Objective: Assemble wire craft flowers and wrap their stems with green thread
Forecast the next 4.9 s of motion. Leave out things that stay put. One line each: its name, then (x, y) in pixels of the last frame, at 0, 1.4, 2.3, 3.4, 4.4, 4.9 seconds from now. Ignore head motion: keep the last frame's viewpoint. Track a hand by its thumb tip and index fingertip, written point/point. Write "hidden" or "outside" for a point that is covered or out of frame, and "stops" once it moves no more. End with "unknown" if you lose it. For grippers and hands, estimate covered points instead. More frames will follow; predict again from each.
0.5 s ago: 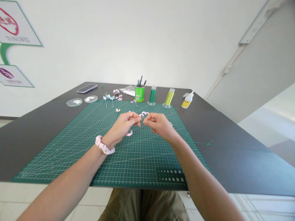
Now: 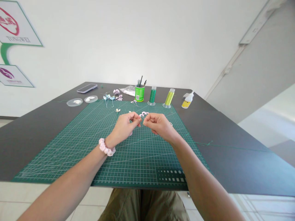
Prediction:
pink petal on a wire stem: (131, 133) (141, 118) (141, 118) (141, 118) (141, 118) (144, 121)

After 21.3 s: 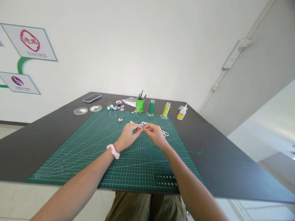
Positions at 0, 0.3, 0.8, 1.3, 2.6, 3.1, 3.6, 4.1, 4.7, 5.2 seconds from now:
pink petal on a wire stem: (142, 128) (140, 126) (143, 131) (140, 126) (143, 125) (142, 127) (133, 139) stops
strand of green thread: (144, 128) (141, 130) (145, 128) (142, 130) (144, 128) (143, 130) (143, 131) (142, 134) (142, 129) (141, 133)
left hand: (142, 129)/(141, 133) (139, 127)/(139, 130) (143, 133)/(143, 136) (140, 127)/(140, 131) (141, 127)/(142, 129) (142, 127)/(142, 129) (142, 127)/(142, 129) (142, 127)/(141, 129) (143, 127)/(140, 129) (140, 125)/(139, 127)
right hand: (142, 129)/(145, 132) (141, 132)/(143, 134) (145, 128)/(147, 132) (142, 132)/(143, 134) (144, 129)/(145, 133) (142, 130)/(145, 133) (141, 132)/(145, 135) (141, 135)/(143, 138) (140, 130)/(142, 128) (140, 135)/(141, 134)

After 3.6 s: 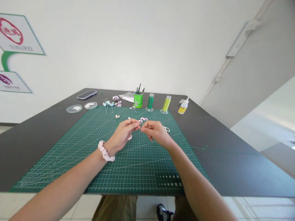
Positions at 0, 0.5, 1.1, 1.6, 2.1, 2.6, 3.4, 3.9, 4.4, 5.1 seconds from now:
pink petal on a wire stem: (130, 137) (128, 138) (129, 137) (128, 136) (128, 136) (124, 132) (125, 132) (125, 133) (114, 121) (56, 117)
strand of green thread: (141, 128) (141, 131) (140, 126) (139, 131) (143, 127) (145, 126) (139, 128) (139, 129) (138, 133) (137, 149)
left hand: (140, 124)/(140, 125) (140, 124)/(139, 125) (141, 123)/(138, 126) (138, 122)/(137, 123) (138, 121)/(137, 123) (133, 117)/(132, 119) (134, 120)/(134, 121) (135, 120)/(135, 122) (116, 107)/(117, 108) (54, 107)/(54, 103)
right hand: (139, 129)/(144, 133) (140, 133)/(142, 136) (138, 127)/(140, 124) (138, 132)/(139, 131) (144, 123)/(145, 126) (146, 121)/(149, 126) (138, 129)/(138, 131) (138, 131)/(136, 126) (139, 133)/(141, 140) (226, 148)/(229, 156)

